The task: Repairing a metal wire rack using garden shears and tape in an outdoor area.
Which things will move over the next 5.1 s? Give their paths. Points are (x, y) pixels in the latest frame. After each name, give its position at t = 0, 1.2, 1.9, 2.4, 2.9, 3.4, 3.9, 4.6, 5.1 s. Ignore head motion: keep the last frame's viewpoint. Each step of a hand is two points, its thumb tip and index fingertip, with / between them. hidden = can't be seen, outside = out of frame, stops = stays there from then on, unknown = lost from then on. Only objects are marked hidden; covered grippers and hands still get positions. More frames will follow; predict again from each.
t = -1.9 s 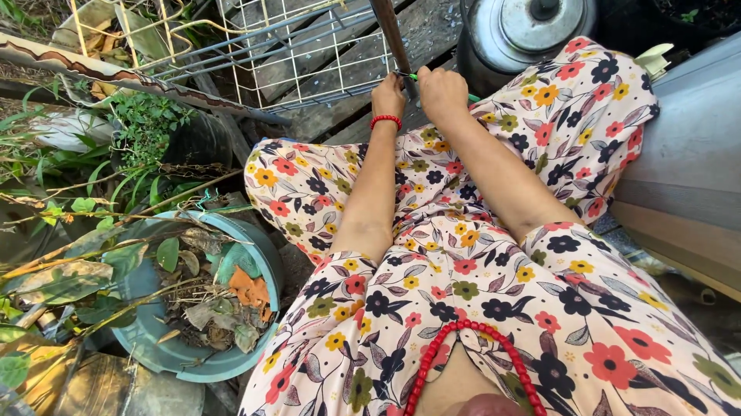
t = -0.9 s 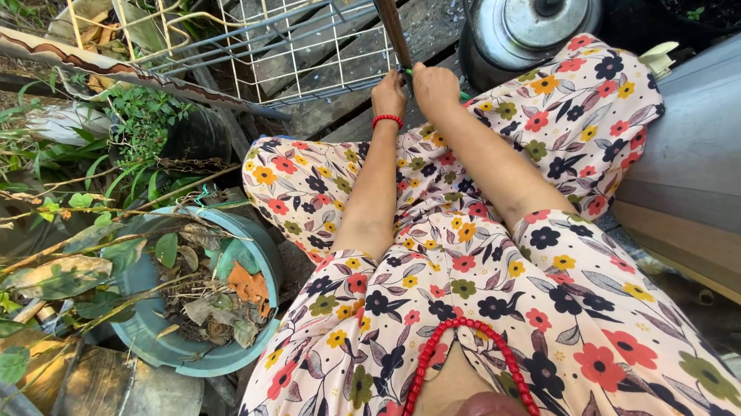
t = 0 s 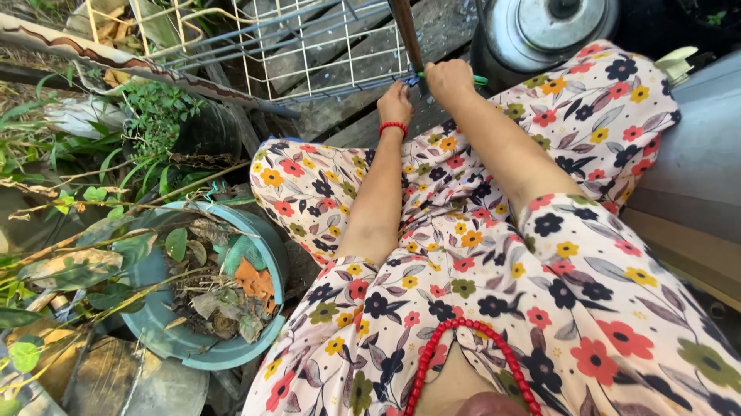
metal wire rack: (261, 46) (261, 46) (287, 52) (296, 21) (315, 11) (305, 9) (301, 8) (274, 8) (275, 7)
green-handled cutting tool: (426, 75) outside (441, 12) outside outside outside outside outside outside
left hand: (406, 89)/(404, 87) outside (170, 90)/(120, 87) (182, 72)/(184, 74) (216, 83)/(196, 79) (202, 98)/(186, 80) (200, 102)/(198, 83) (79, 53)/(58, 52) (74, 45)/(51, 52)
right hand: (435, 79)/(437, 80) outside (383, 32)/outside outside outside outside outside outside outside

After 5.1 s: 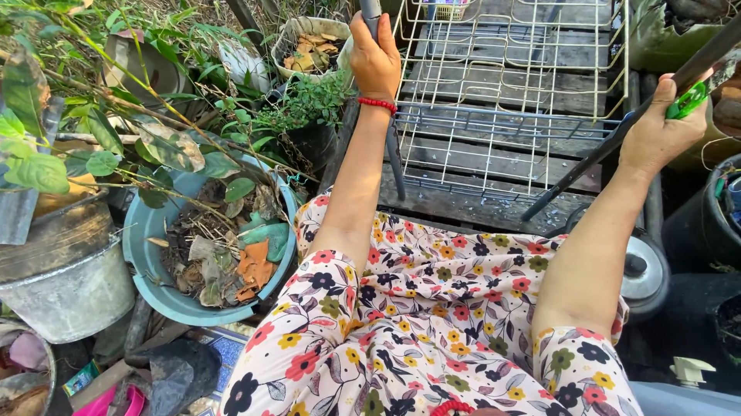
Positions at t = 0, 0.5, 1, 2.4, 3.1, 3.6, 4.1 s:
green-handled cutting tool: (689, 99) (689, 99) (695, 98) (698, 90) (690, 89) (485, 109) (416, 152)
long grey tape strip: hidden hidden (373, 50) (370, 105) (351, 65) (371, 103) (375, 102)
left hand: (385, 19)/(367, 11) (371, 23)/(366, 16) (345, 8)/(372, 16) (323, 109)/(345, 110) (350, 59)/(335, 52) (374, 116)/(364, 81) (387, 118)/(379, 94)
right hand: (665, 80)/(682, 69) (664, 77)/(672, 77) (670, 77)/(675, 77) (675, 75)/(682, 72) (668, 75)/(686, 71) (467, 118)/(491, 104) (418, 170)/(415, 149)

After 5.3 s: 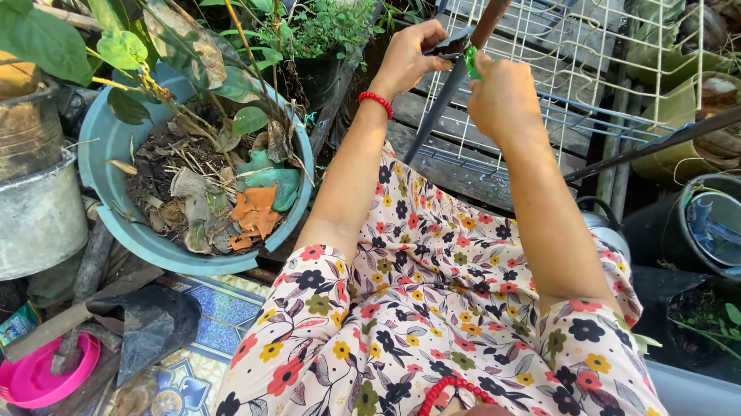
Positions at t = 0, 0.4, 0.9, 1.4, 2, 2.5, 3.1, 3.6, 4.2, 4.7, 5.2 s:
metal wire rack: (567, 81) (567, 81) (567, 81) (567, 81) (567, 81) (567, 81) (567, 81) (567, 81) (567, 81) (581, 102) (577, 102)
green-handled cutting tool: (472, 61) (465, 51) (470, 52) (467, 64) (567, 134) (657, 220) (692, 221) (573, 76) (505, 61) (494, 33) (492, 31)
long grey tape strip: (449, 44) (445, 44) (445, 44) (436, 52) (496, 116) (611, 221) hidden hidden hidden hidden hidden
left hand: (447, 68)/(447, 45) (443, 63)/(438, 46) (444, 59)/(435, 41) (436, 60)/(428, 50) (489, 133)/(494, 112) (595, 233)/(636, 209) (427, 83)/(407, 66) (429, 68)/(420, 67) (427, 70)/(426, 65) (430, 53)/(430, 56) (407, 59)/(418, 61)
right hand: (475, 84)/(477, 54) (489, 74)/(486, 68) (492, 83)/(483, 73) (475, 91)/(470, 74) (524, 149)/(532, 139) (614, 232)/(621, 230) outside/(727, 197) (540, 79)/(550, 81) (473, 78)/(484, 73) (446, 42)/(472, 26) (449, 40)/(468, 24)

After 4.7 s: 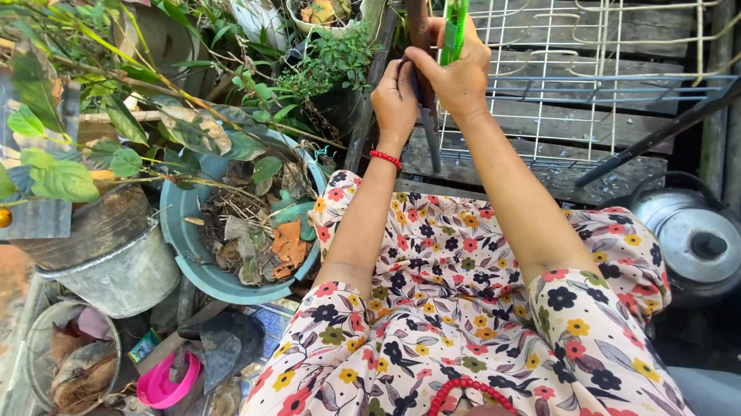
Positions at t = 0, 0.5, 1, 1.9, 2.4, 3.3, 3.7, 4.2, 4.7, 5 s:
metal wire rack: (567, 72) (565, 72) (557, 61) (554, 52) (572, 46) (570, 51) (550, 53) (512, 109) stops
green-handled cutting tool: (454, 29) (454, 26) (470, 56) (468, 33) (484, 28) (479, 23) (459, 21) (626, 75) (633, 117) (530, 103)
wide blue-grey tape piece: (412, 79) (408, 80) (401, 60) (411, 81) (426, 83) (415, 144) (438, 170) outside hidden hidden
left hand: (406, 61)/(410, 63) (397, 68)/(408, 67) (396, 62)/(399, 38) (411, 78)/(414, 80) (423, 85)/(429, 88) (423, 137)/(434, 148) (438, 166)/(437, 175) (730, 111)/(726, 105) (469, 169)/(466, 170) (427, 127)/(392, 116)
right hand: (408, 51)/(428, 29) (413, 47)/(429, 27) (459, 73)/(464, 54) (458, 57)/(477, 52) (471, 49)/(490, 45) (469, 51)/(485, 46) (444, 48)/(464, 31) (562, 105)/(578, 114) (573, 113)/(593, 122) (501, 89)/(514, 104)

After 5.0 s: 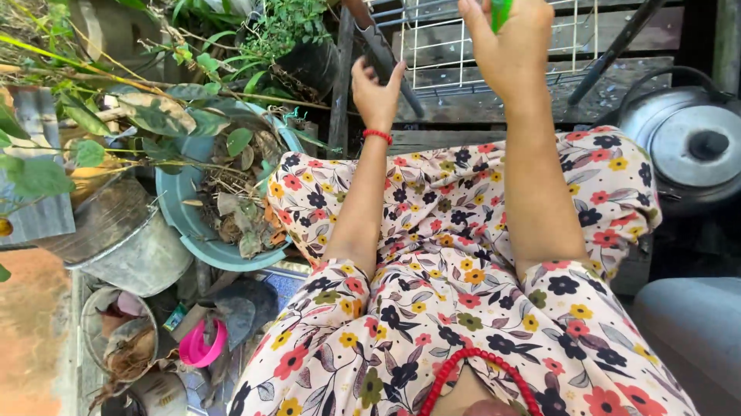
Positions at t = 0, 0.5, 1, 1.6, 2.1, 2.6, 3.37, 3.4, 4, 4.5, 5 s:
green-handled cutting tool: (500, 13) (482, 15) (489, 9) (495, 10) (495, 15) (507, 14) (526, 13) (528, 11) (530, 9) (527, 17) (525, 19)
left hand: (402, 64)/(364, 58) (387, 57)/(378, 51) (377, 59)/(381, 47) (380, 58)/(377, 44) (397, 64)/(381, 44) (391, 71)/(392, 59) (403, 68)/(405, 57) stops
right hand: (465, 2)/(482, 17) (459, 6)/(467, 3) (474, 4)/outside (480, 2)/outside (484, 5)/outside unknown

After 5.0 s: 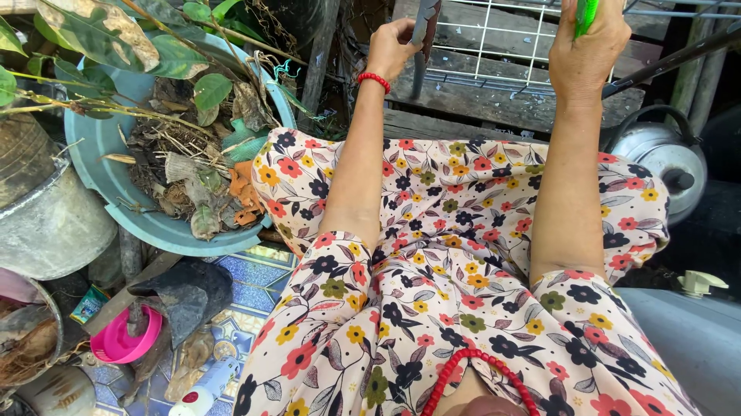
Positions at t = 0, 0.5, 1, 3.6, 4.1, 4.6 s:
left hand: (420, 42)/(424, 27) (420, 49)/(427, 29) (420, 46)/(424, 26) (427, 48)/(409, 39) (404, 51)/(412, 36) (415, 55)/(415, 33)

